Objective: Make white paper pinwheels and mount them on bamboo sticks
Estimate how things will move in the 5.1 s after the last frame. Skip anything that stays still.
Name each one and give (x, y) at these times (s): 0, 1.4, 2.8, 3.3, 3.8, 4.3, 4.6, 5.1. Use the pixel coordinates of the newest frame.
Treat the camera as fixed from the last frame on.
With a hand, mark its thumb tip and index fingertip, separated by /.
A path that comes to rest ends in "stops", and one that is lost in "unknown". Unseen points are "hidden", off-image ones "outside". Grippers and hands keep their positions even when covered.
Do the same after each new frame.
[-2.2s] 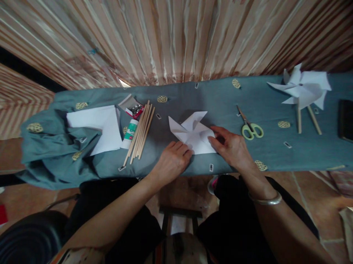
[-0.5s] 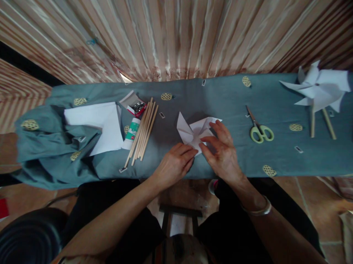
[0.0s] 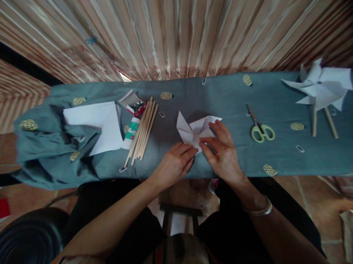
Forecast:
left hand: (194, 158)/(198, 152) (194, 157)/(198, 152) (193, 156)/(198, 152) (193, 156)/(198, 151) (177, 142)/(179, 139) (178, 137)/(174, 126) (187, 136)/(187, 130) (189, 129)/(194, 133)

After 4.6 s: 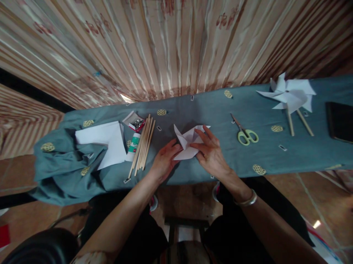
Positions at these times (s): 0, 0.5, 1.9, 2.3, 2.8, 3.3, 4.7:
left hand: (181, 145)/(182, 140) (182, 139)/(188, 142) (190, 143)/(186, 139) (191, 143)/(187, 137) (194, 147)/(188, 139) (194, 147)/(188, 140) (194, 149)/(189, 143)
right hand: (199, 150)/(188, 147) (197, 152)/(188, 146) (201, 154)/(190, 144) (199, 145)/(197, 141) (193, 147)/(196, 150) (193, 148)/(198, 151) (191, 149)/(193, 151)

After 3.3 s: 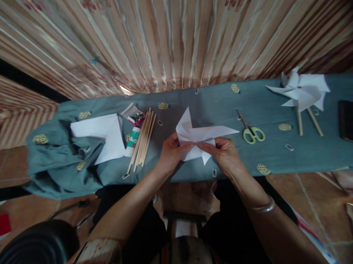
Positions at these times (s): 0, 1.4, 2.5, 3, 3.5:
left hand: (198, 144)/(191, 136) (197, 147)/(192, 140) (196, 150)/(193, 148) (196, 150)/(194, 148) (191, 144)/(190, 141)
right hand: (196, 145)/(201, 148) (195, 146)/(196, 148) (195, 147)/(194, 147) (194, 148)/(197, 154) (198, 145)/(196, 139)

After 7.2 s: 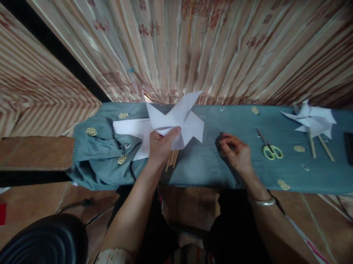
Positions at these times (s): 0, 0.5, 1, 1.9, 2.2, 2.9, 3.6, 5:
white paper pinwheel: (178, 125) (206, 129) (213, 133) (220, 140) (223, 142) (224, 144) (223, 145) (225, 148)
small metal thumbtack: (209, 138) (216, 144) (223, 148) (235, 152) (231, 150) (227, 149) (227, 150) (227, 152)
left hand: (183, 128)/(178, 126) (210, 131)/(204, 128) (216, 134)/(211, 128) (221, 143)/(219, 142) (225, 146)/(223, 144) (227, 149)/(225, 147) (225, 151)/(223, 148) (227, 153)/(223, 151)
right hand: (221, 141)/(218, 144) (232, 144)/(227, 144) (224, 149)/(222, 148) (238, 152)/(237, 153) (232, 150)/(231, 152) (229, 150)/(229, 151) (228, 151)/(228, 151) (230, 152)/(234, 139)

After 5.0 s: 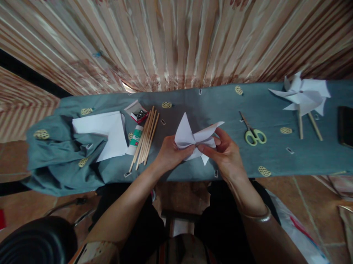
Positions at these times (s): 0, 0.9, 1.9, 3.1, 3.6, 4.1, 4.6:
white paper pinwheel: (195, 141) (195, 141) (194, 138) (190, 136) (194, 137) stops
left hand: (196, 147)/(195, 144) (195, 146)/(194, 144) (197, 143)/(195, 139) (193, 139)/(190, 136) (200, 142)/(196, 136) (197, 142)/(196, 136) (195, 144)/(193, 141)
right hand: (198, 146)/(206, 129) (196, 146)/(208, 127) (198, 143)/(208, 134) (199, 141)/(198, 140) (200, 143)/(198, 144) stops

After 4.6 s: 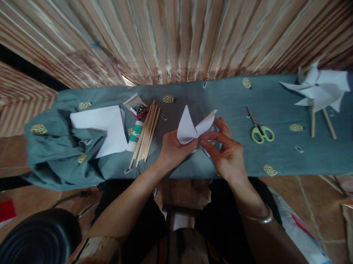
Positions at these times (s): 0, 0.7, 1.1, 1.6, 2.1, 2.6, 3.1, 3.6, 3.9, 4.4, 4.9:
left hand: (198, 141)/(195, 138) (201, 141)/(198, 136) (200, 142)/(198, 137) (199, 143)/(198, 139) (198, 142)/(196, 140) (198, 142)/(199, 138) (199, 145)/(199, 137) (197, 144)/(196, 143) (195, 145)/(194, 145) (193, 144)/(191, 147) (192, 143)/(191, 149)
right hand: (202, 140)/(200, 142) (200, 140)/(205, 129) (200, 141)/(218, 117) (200, 140)/(218, 117) (200, 140)/(218, 118) (201, 141)/(215, 121) (200, 141)/(213, 120) (200, 142)/(212, 122) (198, 142)/(208, 124) (197, 143)/(206, 124) (196, 142)/(204, 129)

